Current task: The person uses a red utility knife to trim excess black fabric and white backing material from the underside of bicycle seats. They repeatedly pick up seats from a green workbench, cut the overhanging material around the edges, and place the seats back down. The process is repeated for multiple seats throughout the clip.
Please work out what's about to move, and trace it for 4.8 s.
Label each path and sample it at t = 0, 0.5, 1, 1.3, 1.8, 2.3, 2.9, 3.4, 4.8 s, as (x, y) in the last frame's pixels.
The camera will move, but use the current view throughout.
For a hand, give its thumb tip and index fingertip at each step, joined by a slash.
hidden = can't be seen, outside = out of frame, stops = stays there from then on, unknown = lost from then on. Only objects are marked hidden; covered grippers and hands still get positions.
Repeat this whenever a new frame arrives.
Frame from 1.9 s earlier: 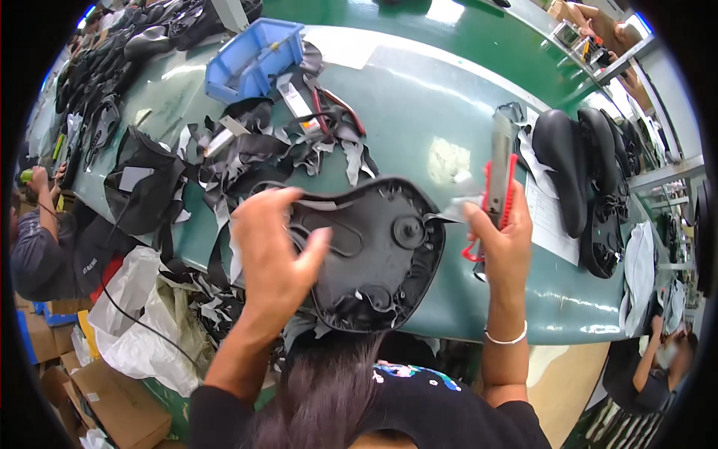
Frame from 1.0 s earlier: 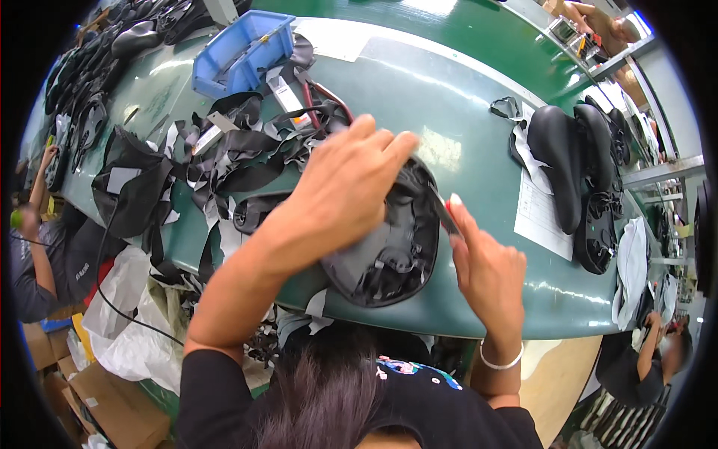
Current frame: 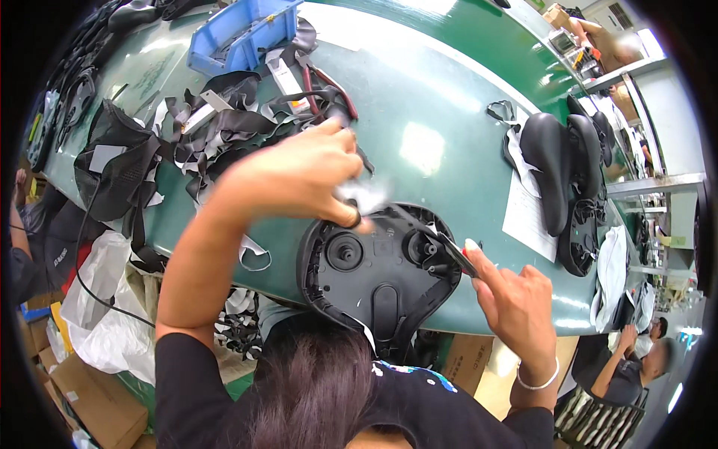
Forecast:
red utility knife: (460, 257) (459, 316) (570, 239) (594, 209) (593, 186) (476, 244) (447, 251) (470, 167) (444, 279)
black bicycle seat: (379, 275) (376, 288) (396, 92) (461, 0) (419, 10) stops
black bicycle seat: (546, 163) (546, 163) (546, 163) (546, 163) (589, 143) (399, 205) (361, 201) (343, 231) (359, 262)
black and white fabric strip: (365, 199) outside (410, 157) (458, 219) (477, 214) stops
left hand: (340, 209)/(328, 197) (340, 4)/outside (382, 102)/(384, 116) (480, 212)/(469, 202) (486, 126)/(483, 135) (402, 140)/(390, 124) (365, 123)/(361, 127) (302, 176)/(276, 146) (400, 198)/(369, 195)
right hand: (482, 283)/(472, 245) (456, 332)/(473, 298) (560, 234)/(564, 228) (587, 196)/(594, 183) (575, 173)/(581, 163) (464, 265)/(477, 232) (439, 279)/(457, 240) (441, 193)/(456, 156) (449, 314)/(452, 272)

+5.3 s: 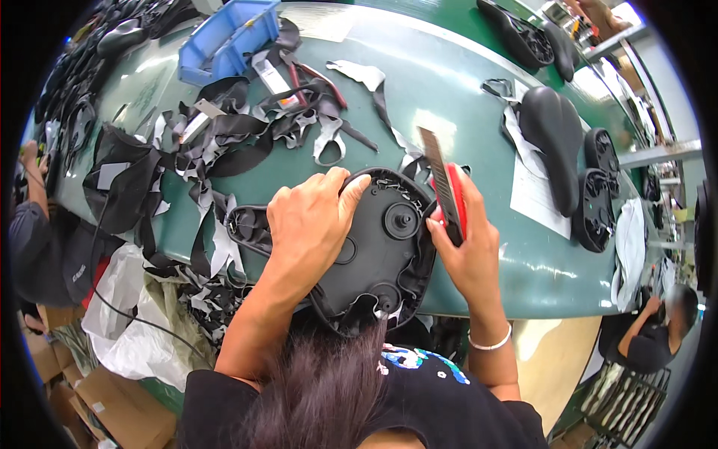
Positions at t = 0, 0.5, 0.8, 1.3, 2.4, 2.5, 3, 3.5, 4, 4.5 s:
red utility knife: (447, 196) (470, 247) (438, 277) (447, 252) (461, 283) (460, 296) (474, 188) (517, 36) (587, 88) (469, 182)
black bicycle seat: (359, 249) (354, 248) (358, 241) (353, 219) (368, 259) (373, 256) (372, 229) outside outside outside
black bicycle seat: (519, 37) (519, 37) (519, 37) (519, 37) (519, 37) (519, 37) (519, 37) outside (418, 6) (396, 149)
black bicycle seat: (560, 49) (560, 49) (560, 49) (560, 49) (560, 49) (560, 49) (560, 49) (560, 49) (526, 16) (525, 83)
black and white fabric strip: hidden hidden (407, 184) (411, 166) (380, 152) (342, 136) (302, 129) hidden hidden hidden
left hand: (365, 179)/(343, 180) (423, 213)/(413, 202) (392, 140)/(398, 150) (392, 139)/(380, 139) (346, 102)/(358, 117) (278, 85)/(295, 93) (355, 172)/(342, 176) outside (370, 6)/(370, 11) (350, 131)/(344, 125)
right hand: (434, 220)/(460, 167) (475, 262)/(483, 219) (445, 307)/(451, 262) (457, 268)/(454, 228) (465, 306)/(469, 268) (452, 321)/(462, 283) (452, 220)/(471, 176) (509, 25)/(518, 27) (583, 80)/(576, 71) (472, 194)/(475, 173)

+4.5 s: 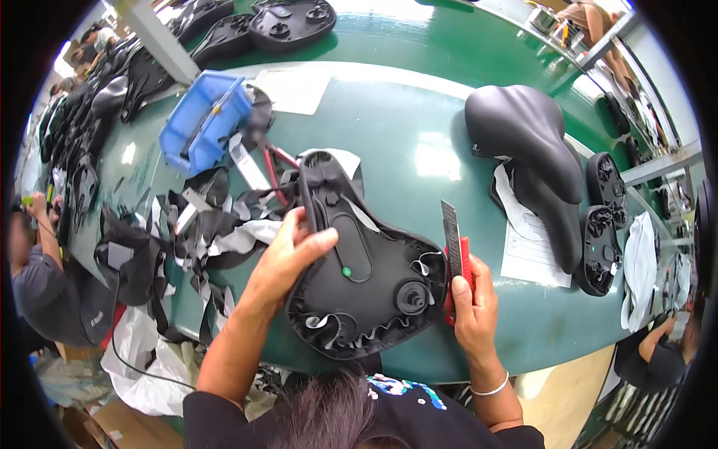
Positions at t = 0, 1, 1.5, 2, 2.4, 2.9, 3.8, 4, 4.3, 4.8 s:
red utility knife: (455, 264) (465, 283) (435, 277) (430, 326) (437, 312) (418, 338) (447, 303) (450, 316) (447, 368) (591, 209)
black bicycle seat: (361, 275) (329, 319) (341, 325) (346, 323) (338, 322) (346, 298) (365, 328) (363, 332) (374, 332) (384, 70)
black and white fabric strip: hidden hidden hidden hidden hidden (368, 239) (382, 280) (377, 273) (115, 210) hidden
left hand: (328, 231)/(326, 214) (292, 274)/(290, 246) (399, 292)/(391, 271) (363, 227)/(375, 246) (341, 252)/(349, 258) (347, 199)/(346, 213) (375, 281)/(365, 267) (391, 200)/(397, 237) (178, 176)/(191, 187) (374, 227)/(369, 204)
right hand: (457, 279)/(462, 252) (436, 314)/(469, 273) (421, 309)/(449, 256) (441, 347)/(437, 316) (438, 333)/(441, 297) (428, 359)/(428, 324) (468, 324)/(446, 293) (471, 338)/(457, 305) (443, 387)/(461, 355) (585, 207)/(592, 177)

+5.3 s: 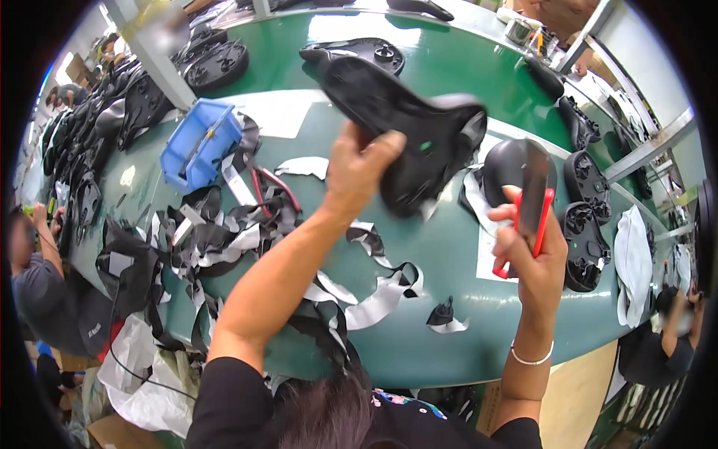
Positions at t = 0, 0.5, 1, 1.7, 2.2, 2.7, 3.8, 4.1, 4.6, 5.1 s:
red utility knife: (530, 219) (420, 278) (411, 353) (403, 264) (421, 302) (425, 333) (404, 277) (429, 359) (414, 304) (438, 330)
black bicycle seat: (413, 132) (322, 281) (307, 310) (340, 315) (341, 312) (359, 315) (351, 319) (354, 312) (350, 347) (358, 344)
black and white fabric strip: hidden hidden hidden hidden hidden hidden (383, 298) (345, 276) (264, 318) (387, 304)
left hand: (402, 145)/(394, 126) (310, 221)/(316, 221) (267, 272)/(273, 263) (382, 281)/(378, 261) (281, 210)/(307, 238) (344, 258)/(332, 253) (380, 298)/(371, 293) (334, 247)/(325, 263) (179, 262)/(214, 309) (394, 282)/(383, 297)
right hand: (498, 234)/(504, 196) (440, 292)/(414, 268) (414, 366)/(424, 329) (391, 292)/(404, 241) (442, 331)/(426, 298) (436, 357)/(430, 324) (429, 301)/(412, 266) (442, 379)/(435, 343) (441, 322)/(411, 301) (460, 348)/(441, 320)

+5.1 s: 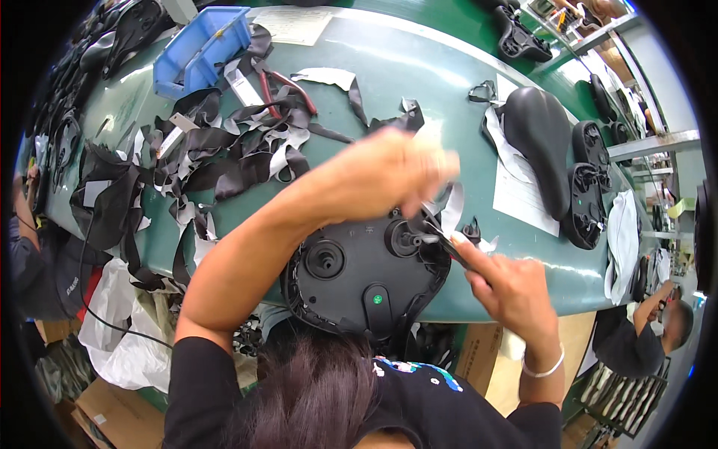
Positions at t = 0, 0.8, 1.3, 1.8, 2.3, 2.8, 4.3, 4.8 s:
red utility knife: (458, 255) (569, 97) outside (551, 27) (403, 275) (447, 191) (423, 191) (421, 189)
black bicycle seat: (368, 269) (349, 7) outside stops
black bicycle seat: hidden (513, 16) outside outside stops
black bicycle seat: hidden outside outside (516, 37) (445, 167) (347, 184) (339, 226) (343, 208)
left hand: (442, 181)/(421, 201) (340, 57)/(342, 74) (429, 118)/(421, 116) (430, 107)/(420, 109) (424, 88)/(429, 114) (372, 108)/(367, 112) (377, 138)/(364, 165) (360, 111)/(352, 110)
right hand: (479, 277)/(463, 243) (545, 91)/(551, 86) outside (537, 17)/(538, 19) (430, 267)/(427, 240) (466, 217)/(449, 180) (443, 223)/(431, 184) (435, 220)/(429, 176)

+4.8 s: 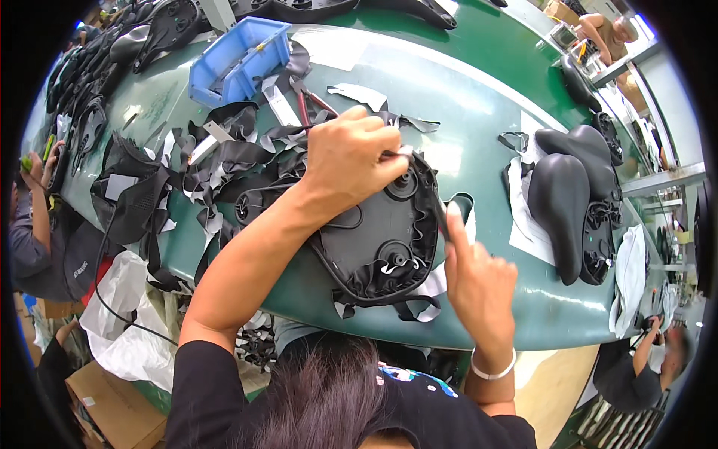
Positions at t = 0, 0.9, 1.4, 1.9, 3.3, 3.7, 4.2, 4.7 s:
red utility knife: (444, 222) (469, 253) (453, 322) (588, 165) (402, 276) (521, 244) (474, 270) (466, 301)
black bicycle seat: (368, 233) (378, 269) (379, 275) (391, 2) outside stops
black bicycle seat: hidden hidden hidden (568, 45) (463, 158) (376, 258) (357, 219) (355, 229)
black and white fabric strip: (417, 166) (390, 200) (220, 66) hidden hidden hidden hidden hidden
left hand: (394, 144)/(387, 142) (383, 204)/(380, 183) (352, 102)/(336, 86) (380, 110)/(370, 105) (412, 136)/(398, 119) (420, 213)/(433, 208) (431, 235)/(407, 244) (406, 230)/(392, 251)
right hand: (454, 252)/(453, 211) (489, 277)/(471, 241) (447, 340)/(471, 300) (570, 159)/(580, 147) (419, 280)/(414, 238) (504, 249)/(505, 231) (469, 282)/(478, 255) (473, 314)/(469, 281)

